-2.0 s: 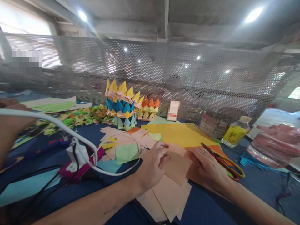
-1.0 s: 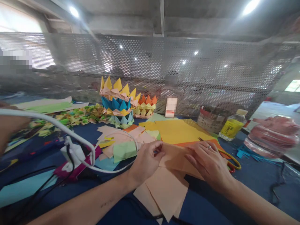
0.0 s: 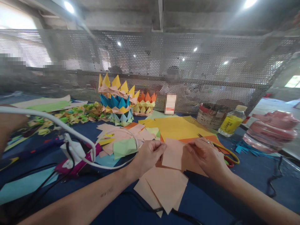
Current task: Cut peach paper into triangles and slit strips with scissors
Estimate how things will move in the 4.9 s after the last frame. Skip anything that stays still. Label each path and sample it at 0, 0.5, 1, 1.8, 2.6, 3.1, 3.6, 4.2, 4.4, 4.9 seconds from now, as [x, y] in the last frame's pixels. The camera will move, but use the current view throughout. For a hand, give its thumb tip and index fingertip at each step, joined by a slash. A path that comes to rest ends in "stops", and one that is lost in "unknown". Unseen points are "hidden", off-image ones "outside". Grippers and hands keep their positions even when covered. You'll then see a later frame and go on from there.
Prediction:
red and yellow scissors: [225, 154] [225, 154] [225, 154] [225, 154] [225, 154] [225, 154] [225, 154] [218, 150] [217, 149] [207, 146]
long peach paper strip: [186, 157] [185, 157] [185, 157] [185, 162] [187, 163] [187, 164] [185, 167] [178, 137] [176, 135] [166, 126]
small peach paper square: [173, 154] [172, 154] [172, 154] [171, 160] [172, 161] [172, 162] [170, 165] [163, 145] [161, 143] [153, 135]
left hand: [167, 144]/[165, 155] [167, 143]/[163, 154] [171, 152]/[164, 155] [177, 155]/[178, 157] [178, 156]/[179, 156] [178, 157]/[180, 155] [178, 167]/[177, 170] [171, 144]/[169, 141] [169, 142]/[166, 139] [162, 135]/[160, 131]
right hand: [188, 145]/[188, 148] [188, 145]/[188, 149] [189, 145]/[189, 148] [187, 149]/[187, 152] [185, 150]/[186, 153] [185, 149]/[186, 153] [184, 151]/[185, 154] [220, 150]/[217, 147] [219, 150]/[218, 143] [199, 145]/[198, 141]

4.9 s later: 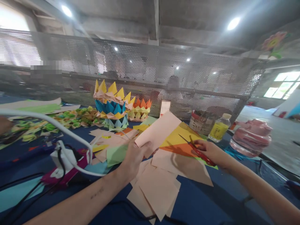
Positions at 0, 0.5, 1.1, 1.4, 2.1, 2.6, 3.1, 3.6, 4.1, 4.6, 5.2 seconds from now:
red and yellow scissors: [197, 151] [188, 160] [188, 163] [187, 162] [187, 163] stops
long peach paper strip: [159, 132] [160, 128] [169, 132] [170, 133] [170, 135] [171, 134] [173, 138] [166, 143] [167, 143] [171, 146] [171, 145]
small peach paper square: [148, 141] [148, 139] [154, 144] [155, 145] [156, 146] [155, 146] [158, 149] [159, 150] [159, 151] [163, 154] [163, 155]
left hand: [156, 141]/[154, 137] [154, 139]/[150, 134] [160, 144]/[159, 139] [162, 145]/[160, 139] [161, 145]/[162, 139] [161, 145]/[161, 141] [164, 150]/[164, 143] [166, 150]/[166, 145] [164, 150]/[165, 145] [168, 154]/[168, 146] [169, 154]/[169, 147]
right hand: [190, 150]/[189, 146] [183, 159]/[175, 159] [181, 161]/[175, 161] [181, 162]/[175, 161] [178, 162]/[178, 166] [177, 162]/[178, 165] [177, 165]/[178, 170] [174, 165]/[182, 170] [179, 168]/[181, 171] [180, 166]/[185, 177] [178, 161]/[188, 179]

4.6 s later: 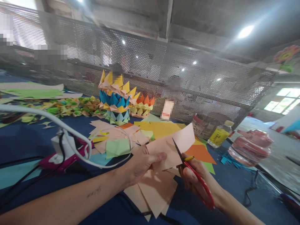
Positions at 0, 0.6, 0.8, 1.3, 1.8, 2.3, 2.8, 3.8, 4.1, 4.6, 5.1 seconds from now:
red and yellow scissors: [190, 168] [189, 167] [187, 166] [189, 167] [189, 167] [188, 167] [190, 167] [200, 156] [205, 159] stops
long peach paper strip: [173, 146] [173, 146] [173, 144] [178, 142] [178, 141] [172, 138] [173, 139] [181, 172] [182, 177] [179, 159] [173, 144]
small peach paper square: [164, 154] [165, 154] [164, 154] [167, 158] [167, 159] [167, 159] [168, 163] [157, 146] [158, 147] [157, 147] [155, 150]
left hand: [170, 154]/[170, 146] [171, 154]/[171, 147] [171, 154]/[170, 148] [172, 161]/[173, 157] [171, 161]/[174, 155] [173, 161]/[174, 158] [174, 165]/[175, 158] [164, 147]/[160, 147] [164, 148]/[162, 147] [165, 149]/[162, 147] [166, 150]/[162, 140]
right hand: [182, 167]/[184, 179] [178, 162]/[186, 181] [179, 168]/[182, 180] [186, 169]/[184, 186] [182, 164]/[184, 184] [183, 167]/[186, 189] [184, 164]/[186, 185] [199, 152]/[194, 148] [185, 167]/[167, 153] [181, 150]/[181, 153] [187, 144]/[188, 146]

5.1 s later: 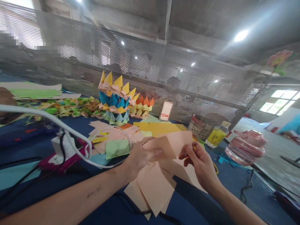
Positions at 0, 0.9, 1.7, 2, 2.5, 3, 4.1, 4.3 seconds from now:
long peach paper strip: [172, 144] [172, 156] [170, 160] stops
small peach paper square: [155, 150] [160, 157] hidden hidden hidden hidden hidden hidden
left hand: [165, 150]/[161, 140] [164, 155]/[166, 145] [164, 152]/[168, 154] [166, 151]/[167, 153] [167, 150]/[168, 155] [166, 151]/[166, 158] [165, 150]/[168, 153] [166, 151]/[169, 153]
right hand: [186, 144]/[186, 146] [172, 157]/[175, 161] [171, 162]/[166, 160] [170, 162]/[166, 157] [171, 162]/[166, 158] [175, 163]/[171, 164] [173, 156]/[174, 159] [173, 157]/[174, 162]

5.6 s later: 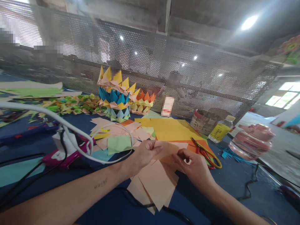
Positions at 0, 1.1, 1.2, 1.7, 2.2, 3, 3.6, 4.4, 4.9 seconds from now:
right hand: [174, 154]/[177, 161] [175, 154]/[177, 161] [174, 154]/[176, 161] [174, 154]/[176, 161] [177, 150]/[190, 136] [177, 153]/[173, 140] [177, 152]/[174, 150] unknown

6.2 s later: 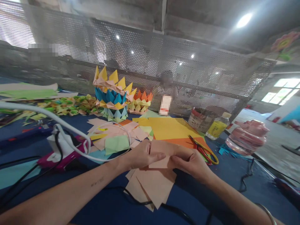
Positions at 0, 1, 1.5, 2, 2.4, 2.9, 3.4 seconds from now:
red and yellow scissors: [203, 150] [199, 147] [188, 153] [185, 154] stops
long peach paper strip: [171, 154] [162, 135] [156, 128] [158, 130] [160, 132] stops
small peach paper square: [160, 155] [154, 140] [149, 134] [150, 136] [152, 137] stops
left hand: [166, 156]/[166, 158] [158, 139]/[157, 145] [154, 132]/[154, 136] [157, 132]/[158, 138] [158, 135]/[158, 141] stops
right hand: [172, 158]/[168, 157] [201, 149]/[202, 144] [178, 149]/[176, 145] [181, 153]/[173, 151] [181, 154]/[174, 153] stops

